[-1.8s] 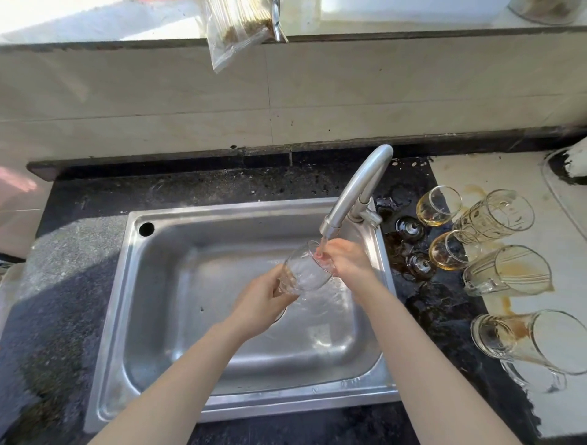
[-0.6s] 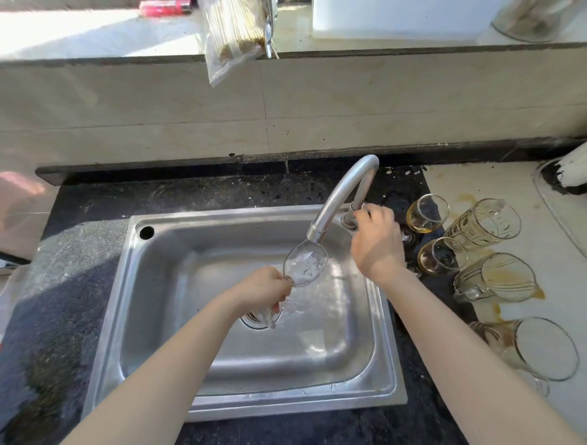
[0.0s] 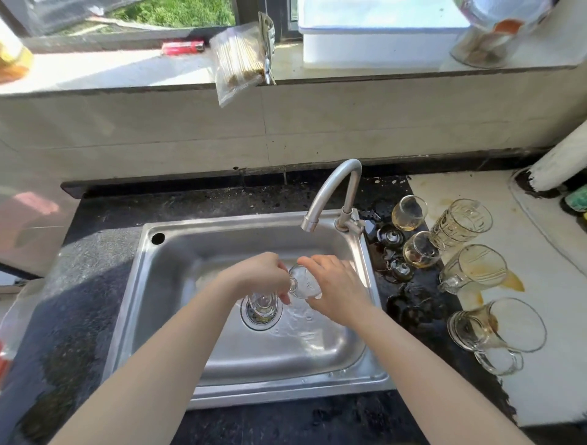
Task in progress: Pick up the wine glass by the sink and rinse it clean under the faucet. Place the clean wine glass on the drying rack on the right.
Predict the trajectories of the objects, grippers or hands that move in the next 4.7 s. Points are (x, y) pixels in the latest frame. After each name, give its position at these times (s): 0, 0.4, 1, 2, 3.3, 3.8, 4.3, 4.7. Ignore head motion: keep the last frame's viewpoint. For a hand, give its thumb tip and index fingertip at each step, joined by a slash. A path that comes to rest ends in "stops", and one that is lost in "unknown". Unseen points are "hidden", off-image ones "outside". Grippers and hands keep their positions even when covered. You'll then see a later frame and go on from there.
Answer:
clear wine glass: (292, 285) (291, 294) outside hidden hidden hidden hidden hidden
left hand: (288, 286)/(292, 286) (293, 273)/(289, 274) (501, 397)/(485, 394) unknown
right hand: (307, 294)/(299, 258) (292, 313)/(303, 269) outside/(440, 409) unknown

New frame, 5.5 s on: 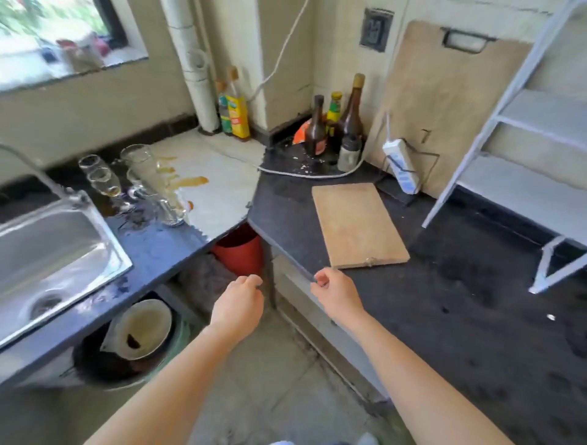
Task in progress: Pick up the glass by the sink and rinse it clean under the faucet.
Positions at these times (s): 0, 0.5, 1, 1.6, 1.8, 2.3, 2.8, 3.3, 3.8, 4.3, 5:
tall glass mug with handle: (167, 204) (167, 204) (165, 203) (52, 238) (24, 251) (17, 249) (21, 244) (20, 244) (18, 248) (19, 249) (24, 252)
metal faucet handle: (79, 197) (79, 197) (79, 197) (79, 197) (79, 197) (67, 196) (58, 194) (55, 196) (35, 192) stops
left hand: (254, 287)/(261, 277) (95, 271)/(102, 264) (129, 210)/(138, 188) (27, 239)/(12, 208) outside outside (3, 241)/outside (1, 240)/outside outside (1, 248)/outside (10, 255)/outside
right hand: (314, 282)/(315, 282) (152, 235)/(161, 227) (152, 207)/(155, 210) (37, 228)/(34, 230) (10, 238)/(12, 241) (56, 195)/(63, 191) (57, 194)/(57, 199) (62, 198)/(60, 202) (24, 233)/(13, 233) (9, 235)/(17, 239) (7, 235)/(16, 234)

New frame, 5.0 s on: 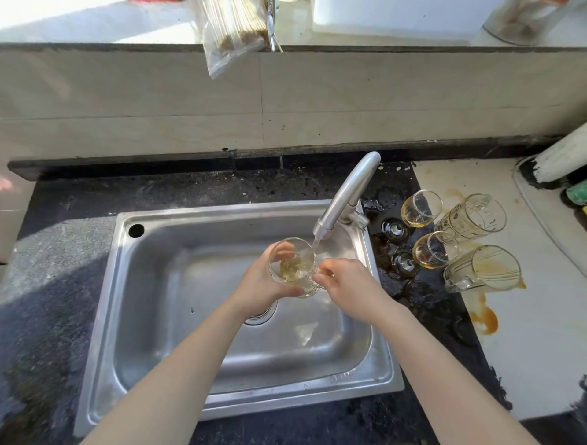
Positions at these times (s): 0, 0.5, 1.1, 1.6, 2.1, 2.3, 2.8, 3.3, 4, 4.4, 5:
tall glass mug with handle: (295, 267) (302, 275) (305, 280) (298, 296) (297, 310) (302, 316) (316, 296) (302, 256) (286, 255) (287, 258) (294, 259)
left hand: (304, 296)/(294, 253) (304, 295)/(303, 254) (295, 287)/(305, 259) (289, 296)/(301, 278) (285, 279)/(291, 291) (286, 275)/(292, 285) (284, 258)/(279, 273) (274, 241)/(282, 250) (266, 250)/(269, 255) (251, 258)/(256, 260) (258, 233)/(260, 248)
right hand: (316, 274)/(331, 287) (320, 274)/(333, 290) (326, 269)/(334, 286) (316, 283)/(325, 302) (313, 279)/(319, 299) (322, 284)/(320, 293) (308, 260)/(314, 271) (322, 229)/(319, 235) (308, 222)/(304, 237) (309, 222)/(294, 231) (302, 234)/(292, 265)

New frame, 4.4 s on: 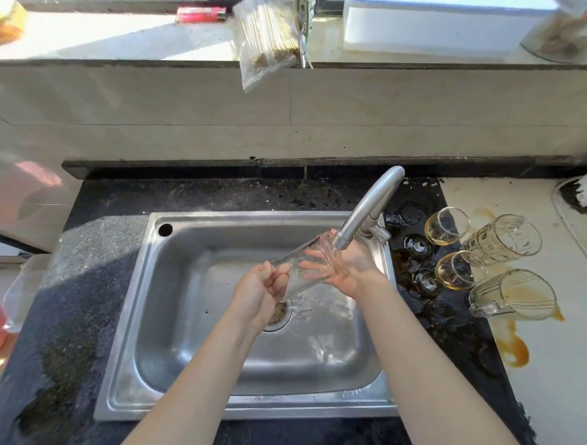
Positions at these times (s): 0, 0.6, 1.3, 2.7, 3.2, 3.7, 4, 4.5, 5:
tall glass mug with handle: (305, 266) (312, 268) (329, 273) (316, 269) (301, 275) (307, 258) (311, 258) (318, 277) (314, 291)
left hand: (270, 264)/(275, 266) (278, 240)/(279, 254) (321, 229)/(325, 249) (317, 229)/(308, 233) (304, 229)/(279, 227) (287, 230)/(293, 247) (293, 247)/(294, 261) (329, 261)/(296, 245) (336, 295)/(315, 258)
right hand: (328, 232)/(313, 240) (320, 243)/(309, 274) (333, 263)/(339, 257) (334, 259)/(326, 271) (324, 221)/(316, 250) (314, 247)/(326, 251) (311, 248)/(328, 248) (341, 274)/(321, 286) (371, 242)/(377, 227)

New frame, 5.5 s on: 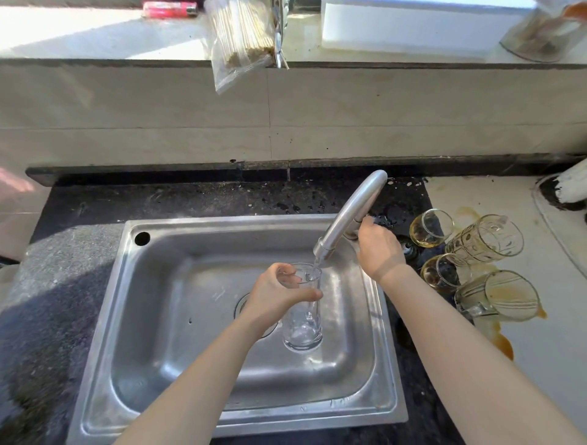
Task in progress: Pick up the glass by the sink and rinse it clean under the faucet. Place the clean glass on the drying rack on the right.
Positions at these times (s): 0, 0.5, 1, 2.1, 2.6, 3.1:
tall glass mug with handle: (302, 309) (315, 312) (328, 322) outside hidden hidden
metal faucet handle: (366, 228) (372, 230) (367, 247) (367, 247) hidden hidden
left hand: (321, 297)/(297, 274) (309, 274)/(301, 286) (302, 285)/(315, 317) outside unknown
right hand: (367, 241)/(368, 223) (370, 234)/(377, 223) (335, 283)/(342, 289) outside unknown

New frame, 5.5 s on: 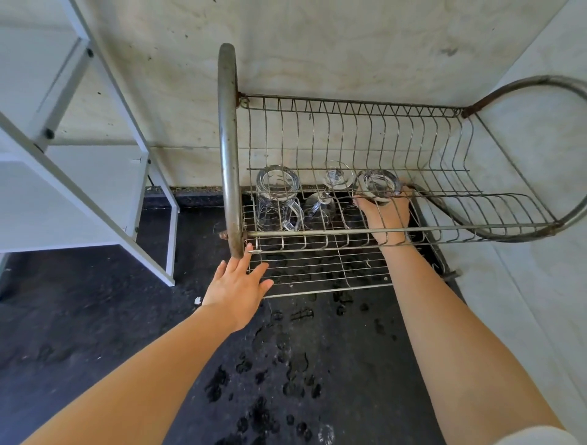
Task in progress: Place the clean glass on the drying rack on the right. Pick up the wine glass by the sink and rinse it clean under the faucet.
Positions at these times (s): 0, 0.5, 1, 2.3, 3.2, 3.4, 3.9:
left hand: (269, 276)/(266, 256) (246, 278)/(241, 259) outside unknown

